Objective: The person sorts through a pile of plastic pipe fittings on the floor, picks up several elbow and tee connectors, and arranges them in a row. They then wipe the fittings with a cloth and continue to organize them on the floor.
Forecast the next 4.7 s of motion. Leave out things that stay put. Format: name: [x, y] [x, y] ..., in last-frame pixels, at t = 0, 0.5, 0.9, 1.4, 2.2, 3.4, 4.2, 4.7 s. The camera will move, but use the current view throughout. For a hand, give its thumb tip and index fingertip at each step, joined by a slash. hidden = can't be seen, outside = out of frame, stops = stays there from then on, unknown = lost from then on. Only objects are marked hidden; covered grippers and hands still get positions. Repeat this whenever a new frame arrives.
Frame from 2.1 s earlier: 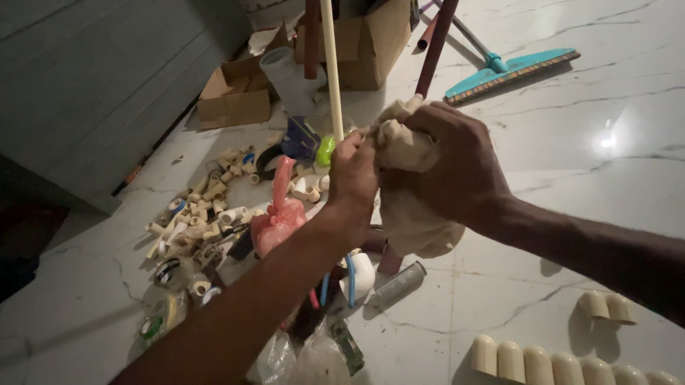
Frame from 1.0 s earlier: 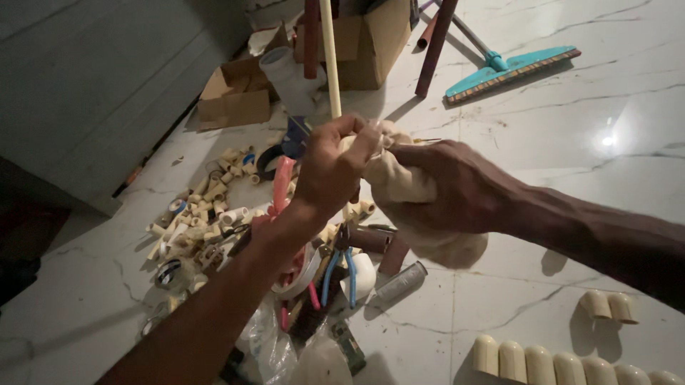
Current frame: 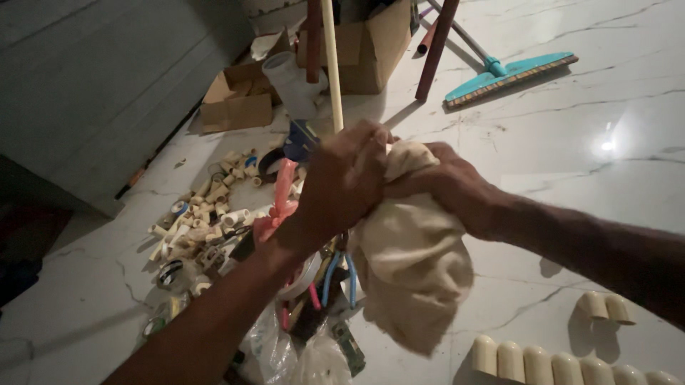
beige cloth rag: [415, 246] [420, 204] [409, 189] [412, 205] [389, 183] [397, 166] [414, 233] [403, 222]
large cream plastic elbow fitting: [377, 146] [379, 133] [372, 136] [364, 139] [372, 133] hidden hidden [361, 147]
left hand: [382, 136]/[384, 144] [393, 128]/[399, 131] [383, 97]/[392, 124] [349, 93]/[357, 112] [384, 85]/[385, 117] [395, 160]/[389, 114] [400, 203]/[421, 130] [383, 157]/[385, 122]
right hand: [395, 191]/[383, 180] [409, 173]/[405, 153] [406, 196]/[402, 178] [424, 147]/[401, 147] [381, 214]/[384, 181] [399, 199]/[372, 142] [385, 223]/[376, 199] [412, 183]/[394, 178]

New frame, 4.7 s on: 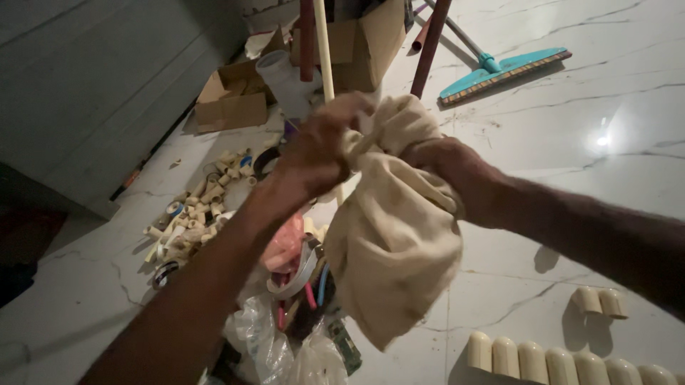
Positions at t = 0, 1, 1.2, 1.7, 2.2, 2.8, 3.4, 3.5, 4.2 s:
beige cloth rag: [394, 219] [415, 215] [399, 183] [396, 173] [430, 210] [416, 174] [453, 198] stops
large cream plastic elbow fitting: [352, 144] [366, 123] [370, 117] [354, 111] [362, 97] [341, 133] [422, 159] [449, 165] [664, 281]
left hand: [374, 154]/[375, 119] [413, 152]/[407, 90] [389, 140]/[373, 86] [364, 85]/[371, 83] [374, 87]/[387, 69] [324, 104]/[338, 120] [403, 128]/[416, 157] [416, 130]/[431, 161] [540, 317]/[534, 277]
right hand: [402, 179]/[385, 175] [413, 165]/[397, 159] [409, 136]/[394, 134] [391, 194]/[391, 175] [423, 169]/[414, 160] [417, 202]/[405, 164] [431, 192]/[420, 138] [441, 191]/[433, 144] [644, 285]/[665, 281]

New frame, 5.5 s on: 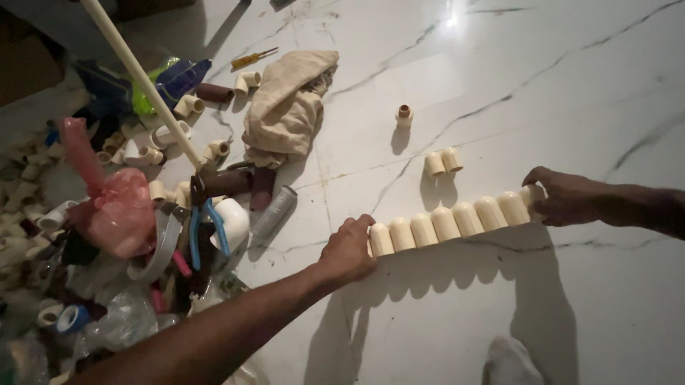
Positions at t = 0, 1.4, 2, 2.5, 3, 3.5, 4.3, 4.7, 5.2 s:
large cream plastic elbow fitting: [534, 200] [548, 193] [551, 192] [529, 208] [529, 208] [529, 208] hidden hidden hidden
left hand: [372, 260]/[371, 227] [384, 248]/[382, 222] [388, 252]/[383, 224] [386, 193]/[375, 163] [338, 117]/[324, 106] [284, 91]/[280, 86] [246, 81]/[222, 62] [230, 69]/[225, 68] [227, 65]/[219, 59]
right hand: [535, 208]/[529, 190] [547, 208]/[544, 187] [552, 202]/[549, 185] [479, 152]/[476, 118] [328, 146]/[328, 121] [250, 132]/[251, 99] [223, 116]/[221, 84] stops

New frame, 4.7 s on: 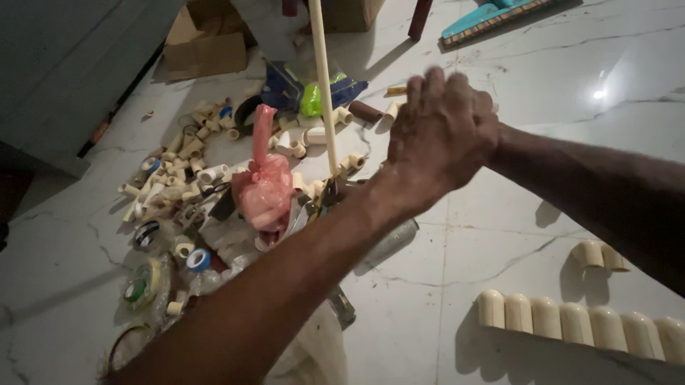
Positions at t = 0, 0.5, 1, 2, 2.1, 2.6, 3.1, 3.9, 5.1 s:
beige cloth rag: [439, 129] [439, 129] [439, 129] [439, 129] [439, 129] [439, 129] [439, 129] [439, 129] [381, 99]
left hand: [482, 109]/[459, 105] [488, 107]/[467, 97] [469, 108]/[445, 99] [304, 167]/[303, 160] [306, 161]/[305, 154] [357, 146]/[351, 149] [382, 125]/[380, 104] [398, 121]/[392, 114] [359, 96]/[375, 89]
right hand: [413, 138]/[418, 113] [415, 135]/[419, 110] [419, 123]/[425, 97] [404, 143]/[404, 137] [396, 145]/[391, 134] [395, 171]/[391, 148] [400, 167]/[397, 147] [408, 174]/[399, 152] [383, 93]/[377, 67]

